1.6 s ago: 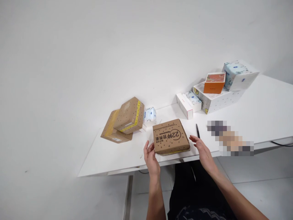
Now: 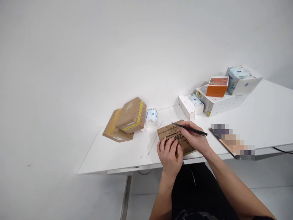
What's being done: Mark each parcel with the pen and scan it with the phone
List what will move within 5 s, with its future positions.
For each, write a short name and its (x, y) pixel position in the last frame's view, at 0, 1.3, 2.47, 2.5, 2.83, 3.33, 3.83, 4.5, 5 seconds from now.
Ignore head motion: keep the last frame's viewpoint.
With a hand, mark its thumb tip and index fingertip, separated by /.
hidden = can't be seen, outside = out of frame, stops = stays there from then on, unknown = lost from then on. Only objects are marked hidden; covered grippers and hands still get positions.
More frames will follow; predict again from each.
brown cardboard box with black print: (175, 137) (175, 137) (178, 138) (178, 138) (178, 139) (173, 135) (169, 133) (166, 133) (178, 139)
black pen: (190, 130) (192, 127) (189, 140) stops
smartphone: (230, 142) (230, 142) (227, 137) (226, 137) (220, 140) (197, 150) (186, 149) (187, 148) (225, 137)
right hand: (182, 128)/(181, 126) (183, 126)/(182, 127) (219, 140)/(226, 133) (219, 140)/(226, 133) (216, 140)/(221, 133) (201, 140)/(186, 144) (189, 139)/(177, 144) (189, 138)/(175, 141) (231, 130)/(217, 126)

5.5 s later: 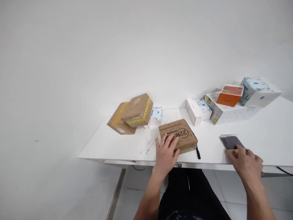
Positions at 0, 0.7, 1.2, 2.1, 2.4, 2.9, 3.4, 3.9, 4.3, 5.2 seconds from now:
brown cardboard box with black print: (179, 136) (170, 110) stops
smartphone: (237, 149) (241, 155) stops
flat white power bank box: (193, 112) (193, 112) (194, 113) (174, 147) (172, 148) (174, 143) stops
left hand: (177, 148)/(178, 137) (178, 118)/(177, 112) (175, 141)/(175, 134) (152, 146)/(155, 142) (149, 148)/(153, 143) (153, 145)/(155, 142) (153, 146)/(153, 140) (152, 146)/(153, 141) (153, 146)/(155, 141) (156, 154)/(154, 144)
right hand: (227, 150)/(233, 144) (202, 129)/(207, 124) (197, 121)/(200, 122) (193, 149)/(192, 142) (189, 153)/(188, 146) (187, 150)/(189, 145) (190, 149)/(190, 158) (193, 149)/(190, 143) (188, 153)/(192, 139) (186, 148)/(191, 139)

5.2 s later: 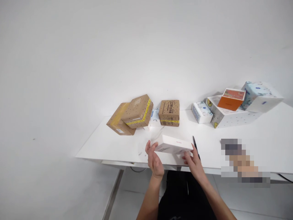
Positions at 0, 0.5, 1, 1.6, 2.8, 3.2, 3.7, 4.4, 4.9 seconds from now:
black pen: (195, 147) (195, 147) (195, 147) (196, 146) (195, 142) (191, 142) (192, 142) (204, 146) (203, 146)
smartphone: (242, 160) (242, 160) (242, 160) (242, 160) (242, 160) (242, 160) (242, 160) (242, 160) (239, 155)
flat white power bank box: (173, 145) (177, 146) (179, 147) (170, 144) (178, 147) (177, 147) (177, 146) (181, 145) (182, 146)
left hand: (155, 157)/(154, 146) (165, 161)/(165, 149) (165, 150)/(158, 140) (160, 145)/(156, 141) (168, 147)/(165, 138) (169, 147)/(167, 139) stops
right hand: (186, 151)/(191, 142) (187, 152)/(188, 140) (178, 153)/(177, 155) (195, 148)/(196, 142) (187, 140)/(187, 140) (185, 142)/(185, 144) (185, 142)/(185, 144) (211, 146)/(208, 138) (227, 151)/(236, 150)

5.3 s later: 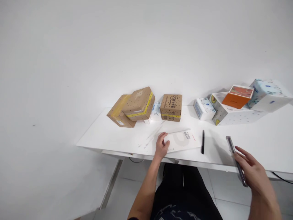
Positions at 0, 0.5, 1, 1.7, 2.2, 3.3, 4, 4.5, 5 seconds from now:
smartphone: (237, 160) (191, 161) (187, 155) (229, 149) hidden (241, 155) stops
flat white power bank box: (181, 141) (179, 138) (178, 136) (181, 140) (181, 142) (171, 101) stops
small blue and white tissue pack: (205, 109) (205, 109) (205, 109) (205, 109) (205, 109) (205, 109) (202, 127) (183, 138) (182, 141)
left hand: (167, 141)/(168, 134) (168, 141)/(168, 135) (168, 141)/(168, 135) (171, 143)/(170, 135) (173, 159)/(173, 141) (175, 141)/(176, 135) (171, 138)/(173, 135) (166, 140)/(169, 135) (164, 143)/(168, 136)
right hand: (232, 151)/(234, 147) (192, 153)/(180, 150) (190, 148)/(179, 144) (221, 148)/(226, 142) unknown

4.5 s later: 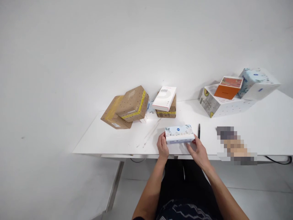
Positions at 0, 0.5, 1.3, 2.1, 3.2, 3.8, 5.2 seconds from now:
small blue and white tissue pack: (179, 134) (178, 137) (175, 132) (177, 124) (173, 130) (172, 134) (176, 132)
left hand: (163, 137)/(166, 133) (160, 140)/(164, 133) (158, 140)/(158, 132) (168, 130)/(164, 125) (156, 141)/(156, 133) (167, 144)/(158, 131) (184, 142)/(172, 131)
right hand: (188, 144)/(191, 133) (189, 141)/(190, 133) (192, 145)/(194, 135) (183, 140)/(187, 131) (185, 143)/(189, 132) (181, 142)/(186, 132) (200, 138)/(200, 129)

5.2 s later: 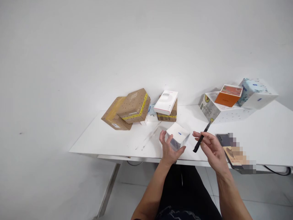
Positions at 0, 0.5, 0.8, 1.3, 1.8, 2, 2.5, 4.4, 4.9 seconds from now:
black pen: (203, 136) (199, 137) (192, 137) (193, 136) (197, 136) (195, 139) stops
smartphone: (234, 152) (234, 152) (234, 152) (234, 152) (234, 152) (234, 152) (229, 146) (220, 150) (234, 152)
left hand: (184, 147)/(172, 135) (184, 143)/(177, 135) (184, 143)/(177, 135) (183, 143)/(177, 135) (183, 144)/(172, 135) (183, 145)/(167, 134) (182, 145)/(167, 133) (182, 145)/(166, 132) (185, 145)/(169, 130)
right hand: (201, 143)/(201, 134) (195, 135)/(192, 132) (187, 135)/(185, 134) (188, 135)/(186, 133) (199, 140)/(194, 133) (200, 144)/(194, 136) (220, 145)/(229, 143) (219, 145)/(217, 136) (206, 147)/(216, 137)

